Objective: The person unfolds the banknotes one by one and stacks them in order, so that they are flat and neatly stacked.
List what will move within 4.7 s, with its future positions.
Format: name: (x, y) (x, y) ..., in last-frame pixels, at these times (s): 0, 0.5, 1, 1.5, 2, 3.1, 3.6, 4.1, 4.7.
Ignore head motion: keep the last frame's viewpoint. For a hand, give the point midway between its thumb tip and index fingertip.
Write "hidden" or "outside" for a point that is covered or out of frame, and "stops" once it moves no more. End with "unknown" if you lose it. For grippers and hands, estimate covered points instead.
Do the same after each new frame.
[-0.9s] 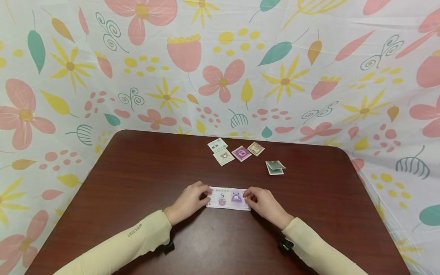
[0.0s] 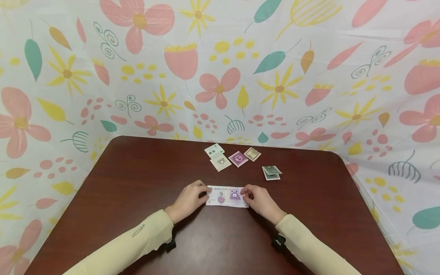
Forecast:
pale green 2 banknote: (214, 150) (214, 150) (214, 150) (214, 150) (215, 151) (211, 149) (208, 150) (216, 161) (226, 174)
left hand: (217, 193) (217, 194) (214, 182) (214, 155) (216, 150) (212, 150) (209, 149) (216, 161) (226, 179)
right hand: (250, 196) (249, 195) (250, 197) (251, 198) (251, 198) (251, 199) (251, 198) (248, 192) (244, 185)

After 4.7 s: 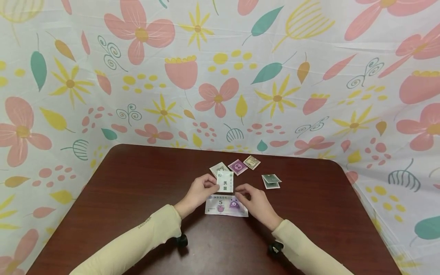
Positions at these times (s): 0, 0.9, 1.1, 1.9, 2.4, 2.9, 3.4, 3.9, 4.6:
pale green 2 banknote: (225, 181) (227, 189) (228, 192) (230, 195) (229, 197) (228, 192) (227, 196) (227, 201) (227, 204)
left hand: (225, 186) (225, 189) (225, 187) (229, 191) (228, 192) (218, 188) (217, 193) (217, 200) (217, 203)
right hand: (243, 192) (243, 189) (244, 189) (245, 189) (245, 187) (250, 192) (252, 195) (251, 200) (250, 204)

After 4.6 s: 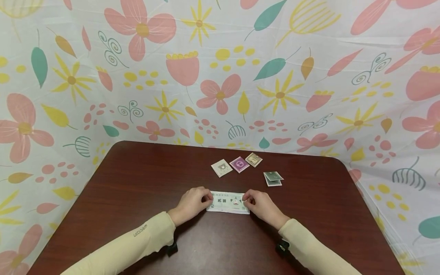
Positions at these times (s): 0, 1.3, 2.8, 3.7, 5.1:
cream and olive 1 banknote: (221, 167) (221, 167) (222, 168) (218, 171) (224, 180)
left hand: (219, 201) (218, 193) (231, 162) (222, 166) (223, 181)

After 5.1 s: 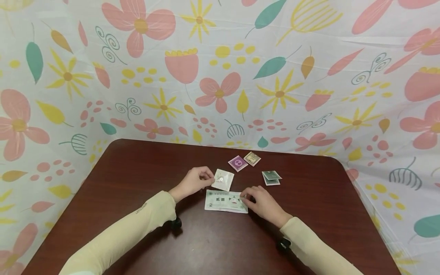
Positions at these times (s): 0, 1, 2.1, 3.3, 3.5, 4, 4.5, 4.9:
cream and olive 1 banknote: (223, 180) (228, 188) (231, 191) (231, 197) (230, 194) (228, 193) (227, 195) (226, 199)
left hand: (221, 180) (226, 193) (229, 195) (227, 184) (225, 186) (217, 184) (218, 192) (218, 195)
right hand: (249, 200) (245, 187) (245, 188) (247, 190) (250, 188) (254, 188) (251, 193) (250, 196)

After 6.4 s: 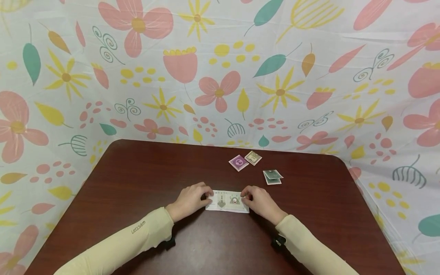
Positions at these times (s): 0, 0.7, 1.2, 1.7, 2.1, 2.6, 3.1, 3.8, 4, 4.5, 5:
deep purple banknote: (239, 162) (239, 162) (239, 162) (237, 163) (237, 163) (235, 165) (235, 173) (233, 190) (231, 195) (234, 198) (233, 190)
left hand: (220, 199) (220, 199) (221, 199) (220, 199) (220, 199) (220, 199) (220, 199) (230, 185) (236, 188) (235, 193) (231, 191)
right hand: (250, 198) (248, 184) (248, 167) (248, 159) (248, 161) (247, 162) (248, 168) (243, 183) (241, 188) (240, 188) (241, 178)

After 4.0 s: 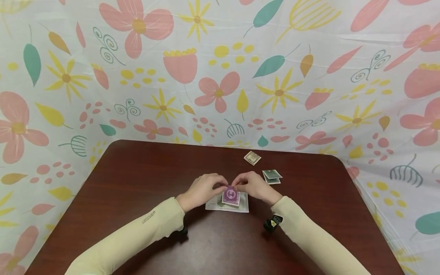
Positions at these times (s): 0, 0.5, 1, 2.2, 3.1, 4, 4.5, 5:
deep purple banknote: (231, 195) (233, 198) (233, 190) (227, 181) (231, 191) (228, 189) (227, 193) (226, 197)
left hand: (235, 187) (234, 192) (230, 191) (226, 185) (226, 181) (220, 184) (218, 188) (219, 194)
right hand: (241, 187) (240, 188) (241, 178) (242, 181) (247, 188) (253, 188) (250, 192) (249, 196)

